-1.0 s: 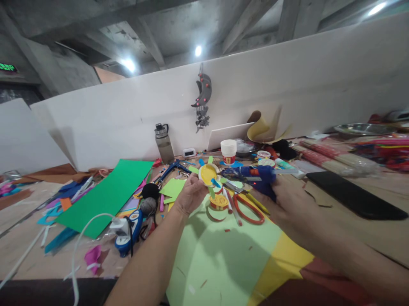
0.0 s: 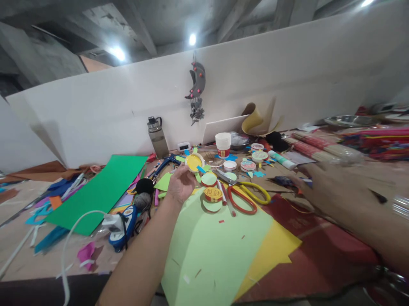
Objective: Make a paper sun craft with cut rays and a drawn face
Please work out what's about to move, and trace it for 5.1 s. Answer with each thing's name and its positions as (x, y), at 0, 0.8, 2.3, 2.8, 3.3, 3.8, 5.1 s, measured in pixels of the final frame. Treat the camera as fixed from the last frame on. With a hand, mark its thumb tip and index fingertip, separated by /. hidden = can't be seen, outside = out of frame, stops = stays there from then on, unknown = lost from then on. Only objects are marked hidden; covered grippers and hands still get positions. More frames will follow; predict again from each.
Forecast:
blue hot glue gun: (299, 184) (307, 186) stops
yellow lid with paper rays: (194, 162) (191, 160) (206, 171) (206, 172) (205, 170) (207, 171) (217, 171)
yellow patterned cap with red rim: (213, 194) (215, 179) (215, 171) (210, 167) (207, 164) (213, 169) (218, 176)
left hand: (189, 166)/(185, 165) (187, 166)/(182, 163) (213, 186)/(207, 160) (203, 171)/(203, 165) (198, 164)/(203, 163) (208, 173)/(206, 168) (215, 175)/(213, 173)
right hand: (288, 176)/(293, 176) (219, 187)/(213, 170) (216, 182)/(217, 162) (222, 170)/(218, 161) (225, 167)/(216, 159) (219, 179)/(209, 168) (221, 173)/(220, 172)

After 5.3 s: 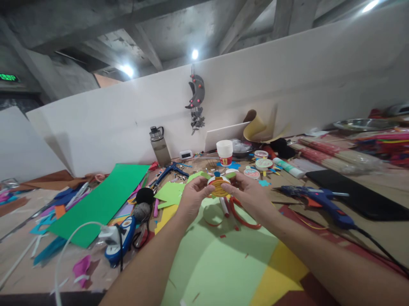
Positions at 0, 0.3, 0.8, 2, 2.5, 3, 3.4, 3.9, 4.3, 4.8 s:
yellow lid with paper rays: (217, 181) (218, 182) (215, 181) (210, 185) (215, 180) (215, 181) (214, 185) (215, 184) (217, 182) (218, 183)
yellow patterned cap with red rim: (218, 187) (219, 187) (216, 187) (208, 180) (217, 184) (216, 185) (213, 184) (215, 184) (218, 180) (220, 181)
left hand: (215, 186)/(212, 185) (215, 185)/(210, 186) (213, 182)/(210, 185) (202, 176)/(203, 177) (213, 185)/(210, 183) (212, 183)/(210, 183) (207, 179)/(207, 178) (213, 183)/(210, 180) (207, 178)/(215, 180) (210, 180)/(217, 179)

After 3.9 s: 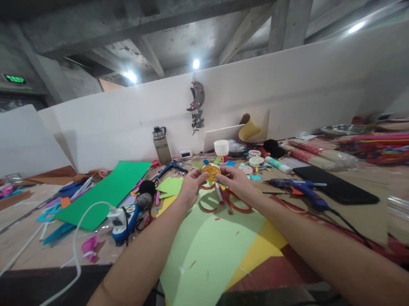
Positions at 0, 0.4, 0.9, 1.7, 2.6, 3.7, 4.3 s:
left hand: (209, 172)/(207, 171) (204, 168)/(211, 171) (207, 170)/(214, 170) (209, 171)/(212, 173) (206, 169)/(209, 171) (200, 167)/(206, 170) (209, 172)/(208, 175)
right hand: (216, 175)/(213, 173) (217, 171)/(215, 169) (217, 172)/(215, 170) (212, 183)/(216, 165) (211, 181)/(215, 164) (214, 177)/(217, 164) (211, 182)/(214, 164)

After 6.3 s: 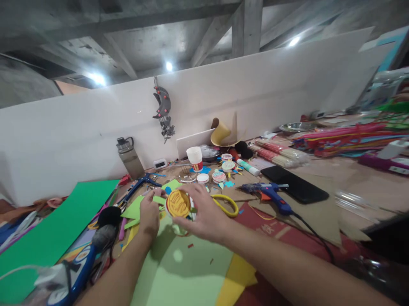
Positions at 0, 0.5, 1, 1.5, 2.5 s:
yellow lid with paper rays: (175, 204) (185, 187) (225, 161) stops
yellow patterned cap with red rim: (178, 203) (187, 185) (224, 158) stops
left hand: (161, 189)/(165, 194) (158, 188)/(164, 192) (167, 191)/(171, 196) (171, 192)/(174, 199) (172, 193)/(175, 199)
right hand: (174, 219)/(176, 191) (183, 192)/(187, 174) (220, 163)/(229, 158) (221, 169)/(231, 160) (224, 167)/(235, 153)

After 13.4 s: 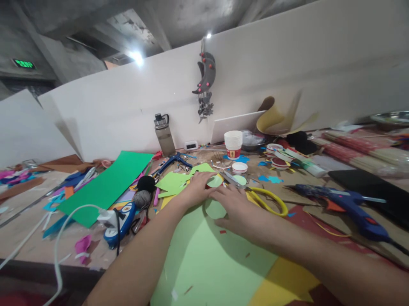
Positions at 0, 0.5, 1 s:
small red lid with green paper top: (215, 181) (204, 167) (210, 173)
large red lid with green paper top: (216, 210) (217, 177) (219, 172)
left hand: (218, 189)/(219, 173) (200, 163)/(203, 159) (208, 171)/(211, 162)
right hand: (218, 219)/(206, 197) (218, 185)/(214, 167) (216, 181)/(219, 162)

